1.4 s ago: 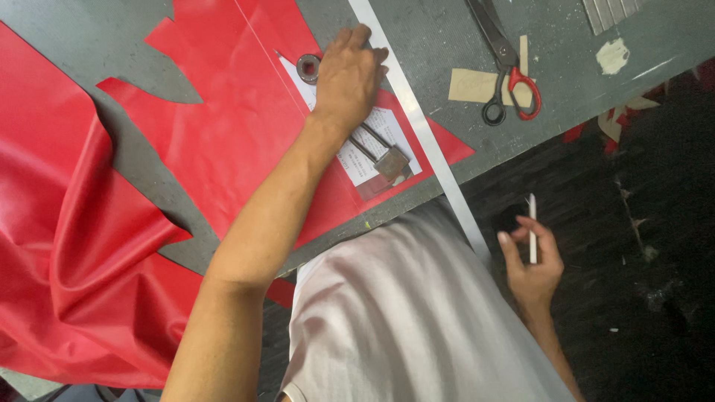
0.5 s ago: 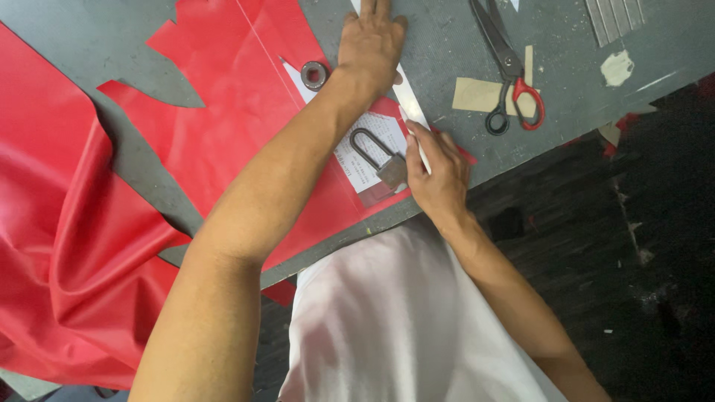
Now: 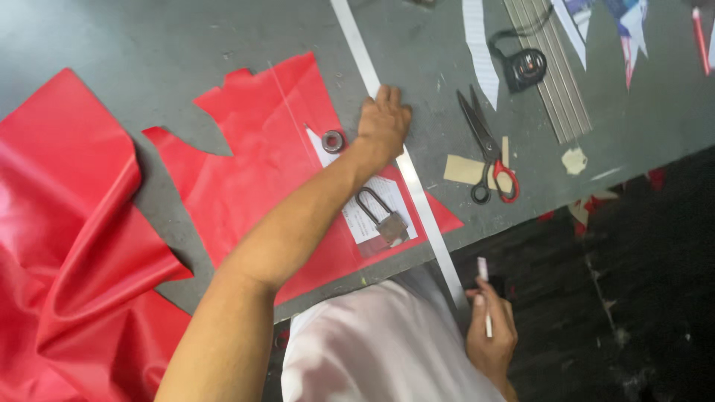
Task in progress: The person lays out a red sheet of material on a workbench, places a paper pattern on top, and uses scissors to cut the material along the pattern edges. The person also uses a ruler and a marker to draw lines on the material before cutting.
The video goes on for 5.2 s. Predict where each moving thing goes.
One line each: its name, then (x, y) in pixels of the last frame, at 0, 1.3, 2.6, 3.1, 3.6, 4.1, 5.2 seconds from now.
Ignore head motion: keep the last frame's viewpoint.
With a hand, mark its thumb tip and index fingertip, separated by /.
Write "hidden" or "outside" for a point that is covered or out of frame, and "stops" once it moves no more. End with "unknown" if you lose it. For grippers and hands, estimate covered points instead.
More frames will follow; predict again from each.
long metal ruler: (393, 136) outside (532, 181) stops
white marking pen: (486, 297) (690, 142) (529, 153) stops
scissors with red and black handles: (489, 151) (489, 151) (507, 160) (530, 177) (468, 314) (451, 301) (442, 271)
round metal bearing weight: (333, 142) (329, 141) (322, 141) (315, 147) stops
left hand: (395, 139)/(400, 112) (335, 153)/(316, 130) (324, 157)/(313, 115) (403, 234)/(395, 199) (405, 249)/(398, 198) (404, 253)/(396, 196) (402, 253)/(393, 193)
right hand: (475, 296)/(475, 280) (678, 136)/(676, 124) (494, 196)/(495, 164) (514, 251)/(523, 216) (466, 357)/(462, 332) (437, 340)/(440, 316) (427, 315)/(436, 299)

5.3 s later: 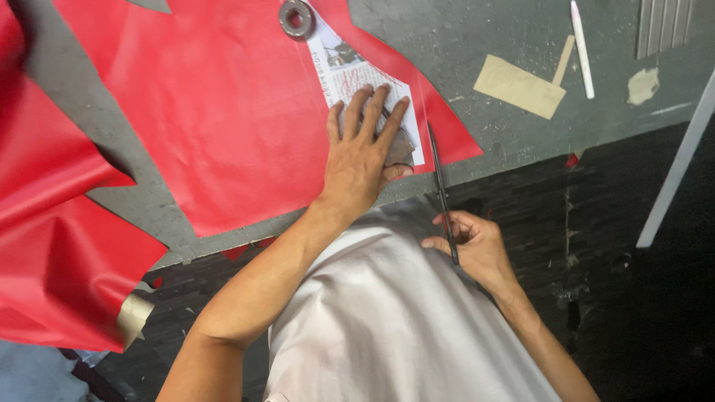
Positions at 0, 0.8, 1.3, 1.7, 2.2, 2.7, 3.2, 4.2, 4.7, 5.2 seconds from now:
scissors with red and black handles: (441, 192) (435, 166) (432, 158) (432, 156) (444, 201) (441, 190) (436, 182) (436, 175) (434, 162) (433, 150)
right hand: (424, 241)/(435, 224) (416, 217)/(430, 200) (414, 208)/(429, 192) (414, 203)/(426, 188) (438, 253)/(440, 232) (430, 246)/(436, 223) (419, 234)/(433, 213) (416, 224)/(430, 207) (414, 211)/(428, 195) (414, 201)/(429, 187)

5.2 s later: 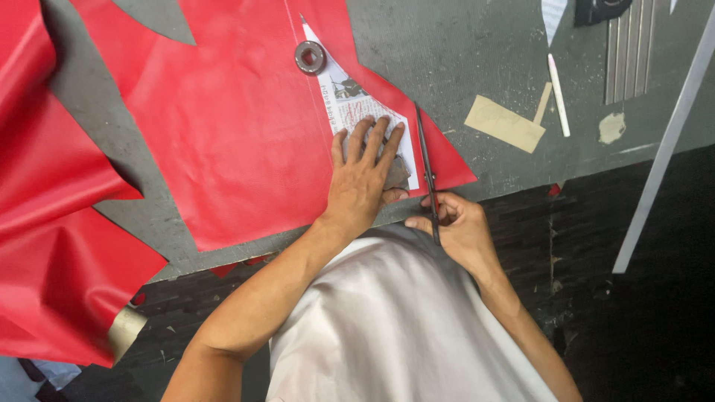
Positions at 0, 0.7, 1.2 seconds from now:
scissors with red and black handles: (429, 176) (514, 152) (510, 155)
small red triangular offcut: (447, 161) (443, 174) (459, 176)
left hand: (403, 200)/(399, 126) (445, 185)/(443, 128) (340, 59)/(286, 7)
right hand: (409, 223)/(423, 210) (487, 208)/(497, 184) (515, 207)/(517, 188)

